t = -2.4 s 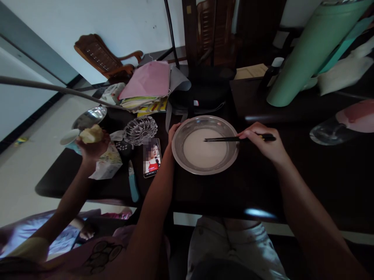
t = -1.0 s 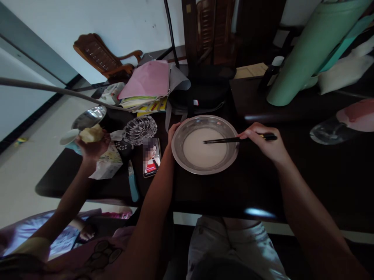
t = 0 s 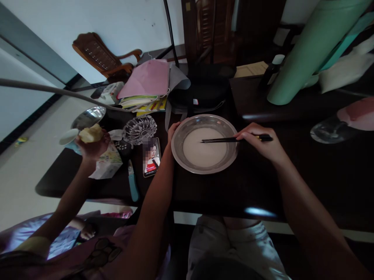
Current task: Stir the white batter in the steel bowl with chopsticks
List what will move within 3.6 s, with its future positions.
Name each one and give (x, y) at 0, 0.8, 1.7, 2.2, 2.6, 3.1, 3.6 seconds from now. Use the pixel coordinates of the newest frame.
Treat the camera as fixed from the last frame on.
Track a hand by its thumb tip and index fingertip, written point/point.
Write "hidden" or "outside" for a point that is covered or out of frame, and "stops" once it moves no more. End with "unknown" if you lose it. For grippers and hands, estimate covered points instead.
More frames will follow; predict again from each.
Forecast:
pair of black chopsticks: (237, 139) (246, 140) (235, 142) (245, 140) (237, 144) (240, 139) (241, 143)
left hand: (180, 122)/(186, 121) (181, 122)/(185, 122) (180, 122)/(186, 121) (181, 122)/(186, 121) (180, 122)/(187, 121) (107, 124)/(119, 127) unknown
right hand: (242, 134)/(238, 140) (248, 127)/(243, 139) (242, 134)/(238, 142) (246, 130)/(241, 140) stops

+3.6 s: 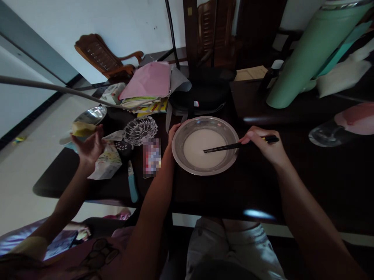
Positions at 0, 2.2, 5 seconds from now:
pair of black chopsticks: (241, 145) (247, 139) (241, 139)

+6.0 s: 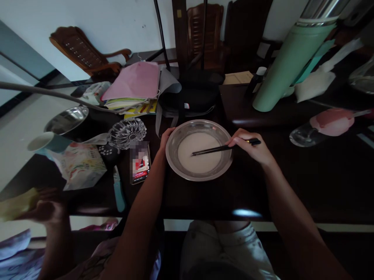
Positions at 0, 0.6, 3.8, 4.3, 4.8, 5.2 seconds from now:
pair of black chopsticks: (227, 147) (229, 149) (227, 149) (227, 148) (235, 143) (238, 148)
right hand: (236, 138)/(232, 146) (236, 137)/(232, 146) (233, 140)/(230, 148) (234, 139)/(230, 147) (238, 132)/(233, 142) (244, 136)/(237, 147)

